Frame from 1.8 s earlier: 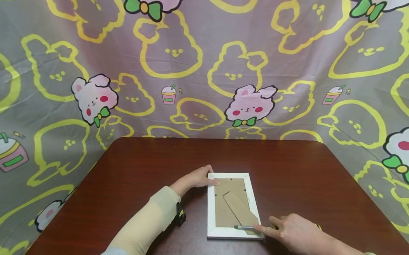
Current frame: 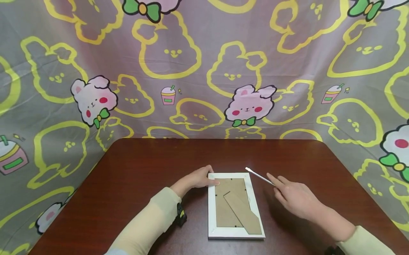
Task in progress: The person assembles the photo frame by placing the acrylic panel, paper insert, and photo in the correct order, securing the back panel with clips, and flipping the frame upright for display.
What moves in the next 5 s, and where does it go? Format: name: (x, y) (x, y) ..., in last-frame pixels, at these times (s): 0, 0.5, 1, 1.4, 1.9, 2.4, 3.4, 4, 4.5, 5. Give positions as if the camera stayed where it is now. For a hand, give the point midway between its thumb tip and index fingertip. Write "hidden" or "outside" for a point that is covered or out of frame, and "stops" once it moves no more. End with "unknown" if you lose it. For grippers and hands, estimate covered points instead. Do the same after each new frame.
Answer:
black and yellow screwdriver: (273, 185) (284, 176) (292, 178) (292, 182) (293, 183) stops
right hand: (271, 183) (279, 174) (288, 178) (290, 180) (290, 181) (290, 182) (289, 184) (281, 175) (259, 171) (243, 172)

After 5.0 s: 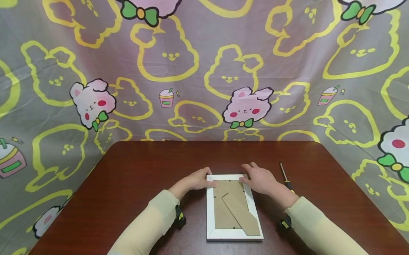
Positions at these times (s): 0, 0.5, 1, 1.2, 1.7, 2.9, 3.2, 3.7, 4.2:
white photo frame: (232, 205) (232, 205) (232, 205) (232, 205) (232, 205) (232, 205) (232, 203) (232, 197) (230, 197)
left hand: (214, 183) (214, 183) (214, 182) (214, 181) (204, 192) (213, 204) (213, 201) (215, 194) (214, 193)

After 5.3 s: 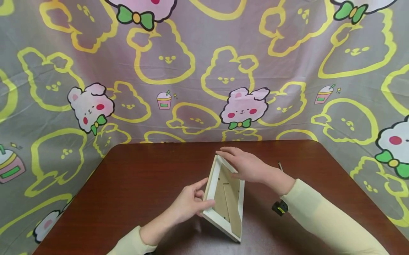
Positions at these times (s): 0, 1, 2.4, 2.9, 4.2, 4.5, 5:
left hand: (212, 191) (219, 189) (206, 183) (209, 194) (203, 194) stops
right hand: (223, 166) (223, 175) (243, 170) (245, 168) (247, 154) (241, 159) (239, 164)

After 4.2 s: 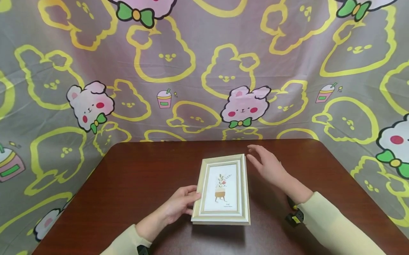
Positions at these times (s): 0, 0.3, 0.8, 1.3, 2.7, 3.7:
right hand: (247, 153) (242, 157) (239, 163) (236, 164) (236, 169) (237, 170)

